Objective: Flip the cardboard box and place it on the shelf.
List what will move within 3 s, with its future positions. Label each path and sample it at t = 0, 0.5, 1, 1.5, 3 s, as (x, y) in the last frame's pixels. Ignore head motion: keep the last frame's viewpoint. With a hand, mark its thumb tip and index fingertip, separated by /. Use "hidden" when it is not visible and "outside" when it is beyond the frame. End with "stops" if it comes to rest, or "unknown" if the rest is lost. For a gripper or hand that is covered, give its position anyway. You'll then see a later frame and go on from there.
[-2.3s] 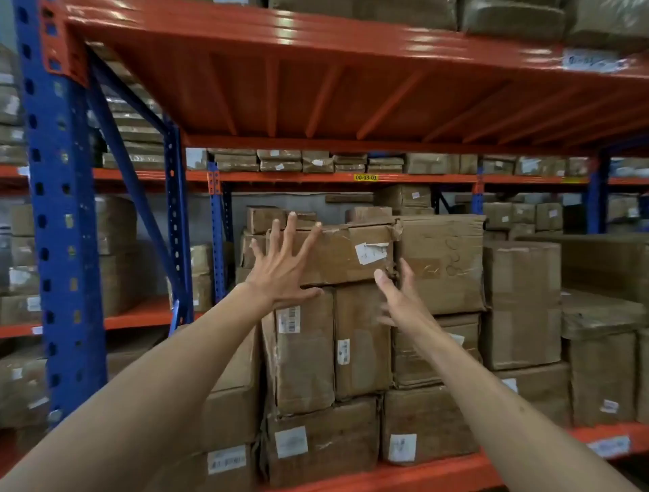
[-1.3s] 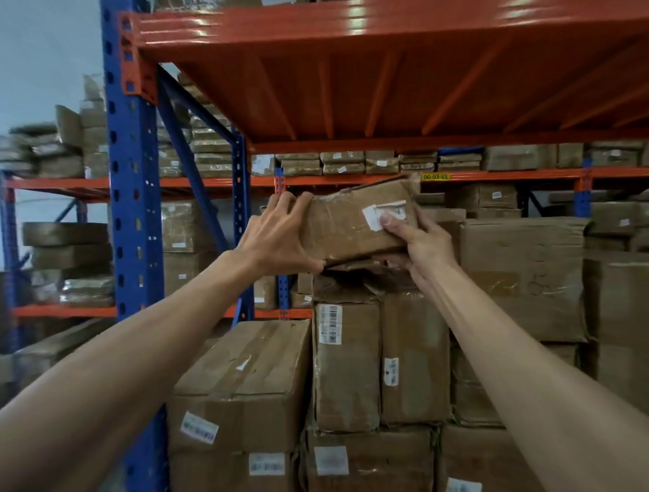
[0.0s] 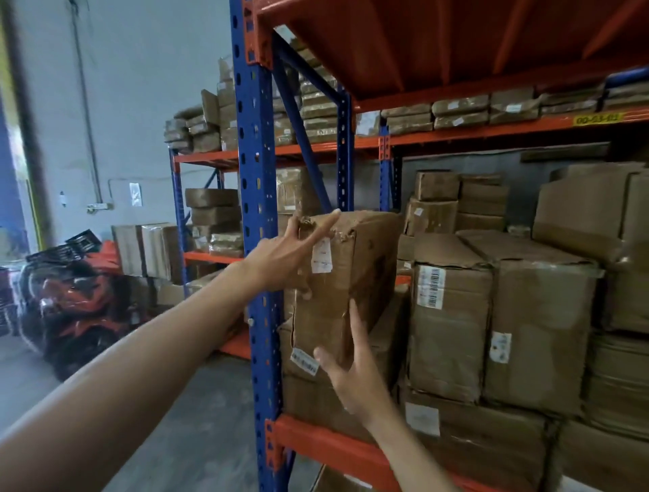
flat cardboard box with torn white label: (335, 284) (326, 276) (331, 270) (328, 305) (331, 300)
left hand: (312, 296)/(335, 210) (317, 268)/(369, 220) (315, 246)/(314, 230) (300, 311)/(301, 278) (309, 314)/(310, 284)
right hand: (314, 344)/(351, 295) (306, 310)/(353, 302) (377, 261)/(376, 255) (342, 332)/(355, 281) (333, 322)/(353, 282)

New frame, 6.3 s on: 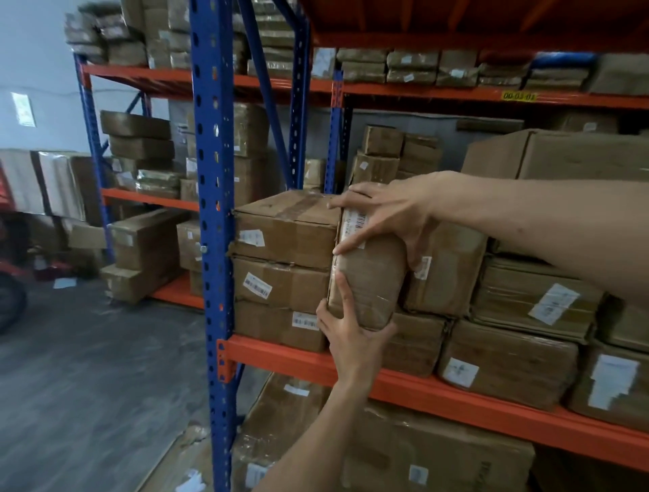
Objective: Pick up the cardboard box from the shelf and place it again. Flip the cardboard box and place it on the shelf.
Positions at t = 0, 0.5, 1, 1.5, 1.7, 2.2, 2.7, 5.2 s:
cardboard box with large barcode label: hidden (361, 217) (412, 37) (341, 97) (323, 137) (294, 192) (296, 193) (285, 191)
cardboard box with small white label: (446, 269) (446, 269) (446, 269) (446, 269) (446, 269) (446, 269) (446, 269) (415, 246)

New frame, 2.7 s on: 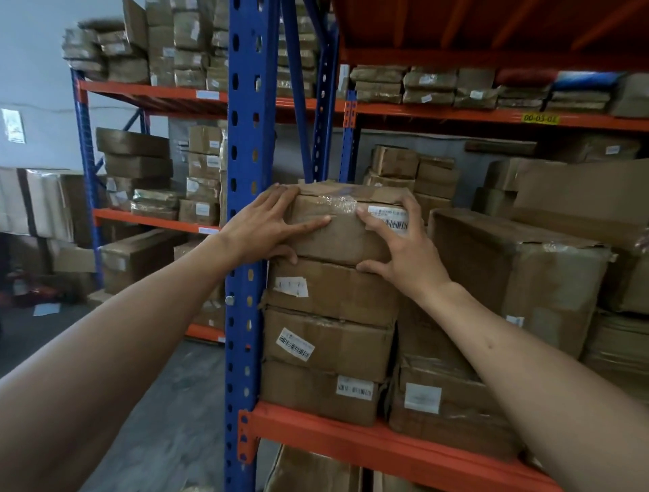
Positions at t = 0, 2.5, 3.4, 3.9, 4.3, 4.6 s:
cardboard box with small white label: (537, 294) (509, 295) (468, 327) (463, 327) (456, 325) (459, 335)
left hand: (298, 255)/(327, 211) (565, 350)/(508, 280) (468, 354)/(463, 289) (458, 347)/(439, 299) (448, 340)/(443, 303) (473, 323)/(486, 260)
right hand: (359, 265)/(361, 209) (582, 313)/(504, 264) (525, 364)/(517, 316) (514, 363)/(513, 312) (515, 369)/(505, 310) (601, 380)/(614, 317)

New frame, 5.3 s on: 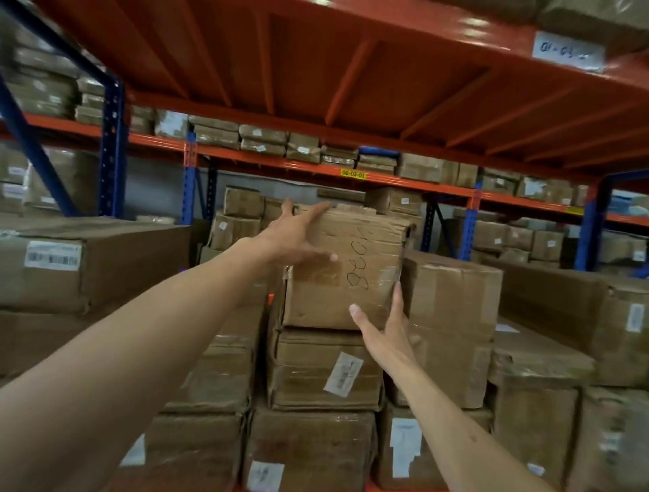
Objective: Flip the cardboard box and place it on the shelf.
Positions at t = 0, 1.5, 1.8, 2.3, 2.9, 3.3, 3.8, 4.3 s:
cardboard box marked 1028: (343, 269) (311, 264) (233, 260) (179, 283) (186, 277) (185, 276) (184, 268) (184, 268)
left hand: (335, 260)/(328, 201) (268, 277)/(274, 195) (207, 300)/(152, 221) (128, 314)/(135, 208) (135, 304)/(158, 217) (139, 304)/(156, 216) (273, 373)/(286, 299) (301, 389)/(296, 315)
right hand: (352, 305)/(402, 279) (307, 303)/(377, 253) (249, 288)/(277, 210) (199, 295)/(183, 233) (206, 292)/(186, 245) (203, 316)/(193, 272) (345, 350)/(350, 313) (360, 380)/(348, 321)

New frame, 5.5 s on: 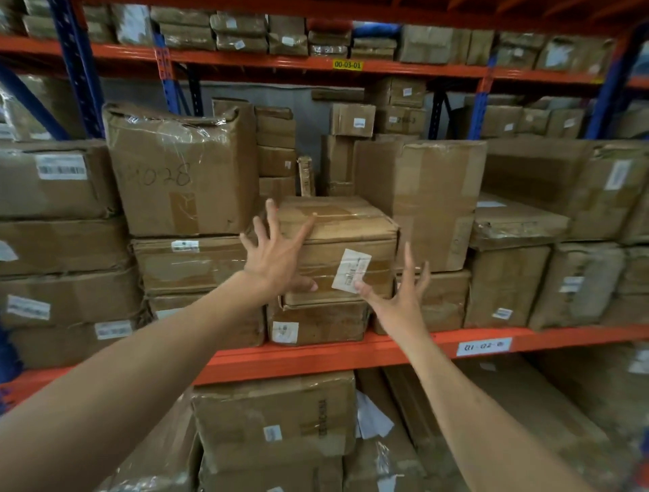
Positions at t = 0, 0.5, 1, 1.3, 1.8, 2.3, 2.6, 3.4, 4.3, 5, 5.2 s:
taped cardboard box with slanted label: (337, 259) (342, 259) (332, 227) (319, 239) (308, 232) (306, 229) (308, 228) (309, 227) (353, 220) stops
cardboard box marked 3503: (431, 203) (431, 203) (431, 203) (431, 203) (431, 203) (431, 203) (431, 203) (431, 203) (433, 207) (404, 196) (406, 194)
left hand: (317, 287)/(312, 212) (309, 284)/(342, 216) (324, 275)/(292, 207) (320, 266)/(271, 193) (292, 247)/(298, 178) (284, 238)/(295, 180) (286, 240)/(295, 179) (319, 215)/(331, 154) (424, 187)/(423, 143) (392, 181)/(361, 144) (395, 189)/(378, 131)
right hand: (352, 285)/(404, 240) (341, 278)/(395, 259) (339, 237)/(361, 178) (329, 243)/(334, 177) (325, 266)/(313, 196) (319, 260)/(310, 196) (320, 260)/(312, 195) (386, 248)/(386, 197) (441, 262)/(469, 236) (431, 219)/(456, 206) (428, 219)/(448, 208)

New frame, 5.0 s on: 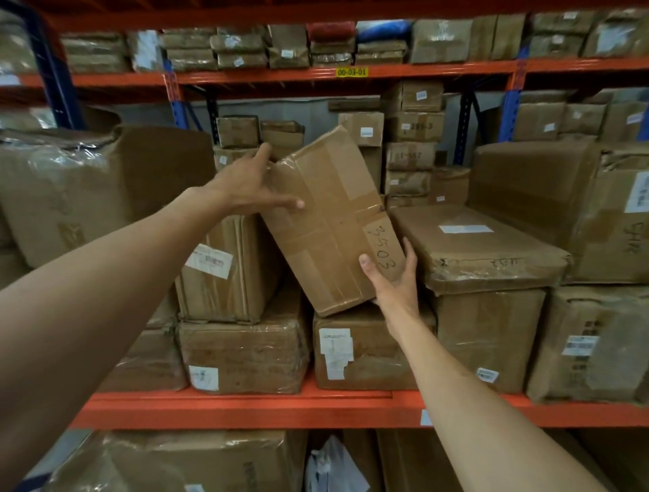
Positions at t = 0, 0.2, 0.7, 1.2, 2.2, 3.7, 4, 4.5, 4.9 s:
cardboard box marked 3503: (330, 223) (334, 220) (345, 210) (344, 204) (355, 213) (353, 258) (353, 258) (335, 261) (333, 262)
left hand: (302, 206)/(274, 161) (310, 215)/(296, 144) (313, 207)/(281, 152) (314, 198)/(330, 134) (257, 233)/(267, 181) (312, 263)/(309, 208) (330, 269)/(321, 213) (309, 269)/(297, 217) (309, 265)/(296, 222)
right hand: (356, 254)/(404, 235) (357, 252)/(395, 236) (380, 231)/(414, 210) (388, 218)/(413, 205) (411, 221)/(433, 201) (361, 233)/(369, 210) (368, 255)/(368, 210) (357, 246)/(354, 212) (362, 240)/(368, 216)

